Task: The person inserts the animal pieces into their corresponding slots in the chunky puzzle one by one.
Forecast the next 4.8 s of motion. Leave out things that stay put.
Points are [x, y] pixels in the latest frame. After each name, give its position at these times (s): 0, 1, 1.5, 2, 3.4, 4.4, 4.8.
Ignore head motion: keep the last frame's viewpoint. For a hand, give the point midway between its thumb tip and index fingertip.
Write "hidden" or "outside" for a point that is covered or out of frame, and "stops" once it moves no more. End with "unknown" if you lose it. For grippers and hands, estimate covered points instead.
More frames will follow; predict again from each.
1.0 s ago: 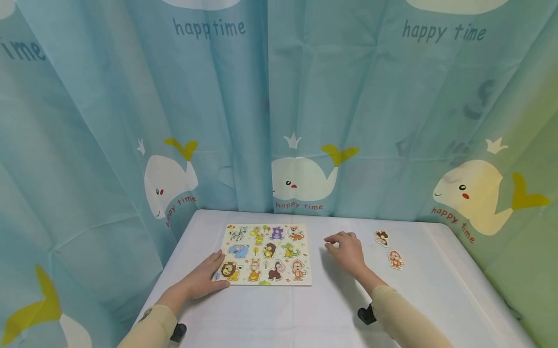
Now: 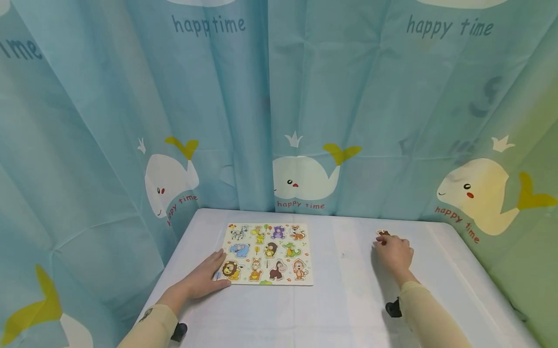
brown gorilla puzzle piece: [383, 235] [385, 235] [384, 235] [384, 234] [374, 234] [348, 246] [342, 254]
right hand: [380, 243] [391, 241] [389, 242] [389, 241] [380, 239] [353, 248] [348, 255]

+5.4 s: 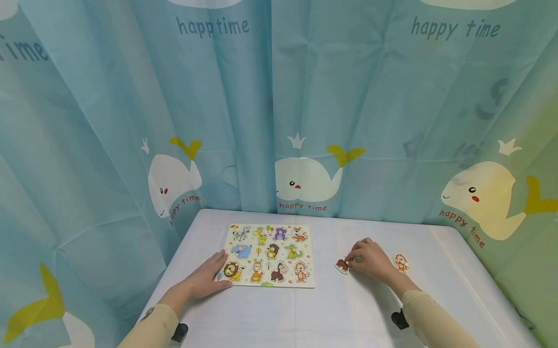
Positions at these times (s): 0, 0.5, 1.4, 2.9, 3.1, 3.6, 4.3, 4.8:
brown gorilla puzzle piece: [343, 265] [343, 266] [342, 266] [305, 262] [297, 264] [281, 271] [277, 275] [276, 275]
right hand: [349, 265] [350, 266] [348, 266] [311, 260] [302, 262] [285, 269] [281, 272] [280, 272]

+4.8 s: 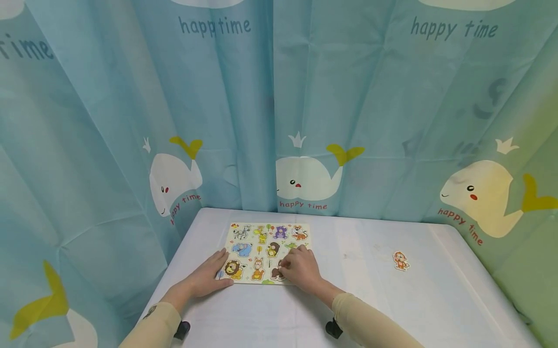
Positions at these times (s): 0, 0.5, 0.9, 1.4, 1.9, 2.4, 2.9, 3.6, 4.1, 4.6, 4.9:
right hand: [281, 270] [280, 272] [281, 271] [281, 271] [303, 258] [352, 249] [387, 254] [404, 262] stops

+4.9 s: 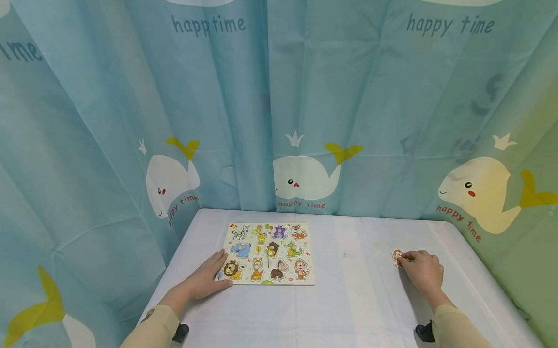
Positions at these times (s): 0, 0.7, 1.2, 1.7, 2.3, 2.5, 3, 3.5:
orange monkey puzzle piece: [398, 258] [386, 255] [362, 253] [338, 258] [316, 262] [310, 264] [302, 268] hidden
right hand: [404, 261] [391, 257] [366, 256] [340, 260] [318, 265] [312, 267] [303, 270] unknown

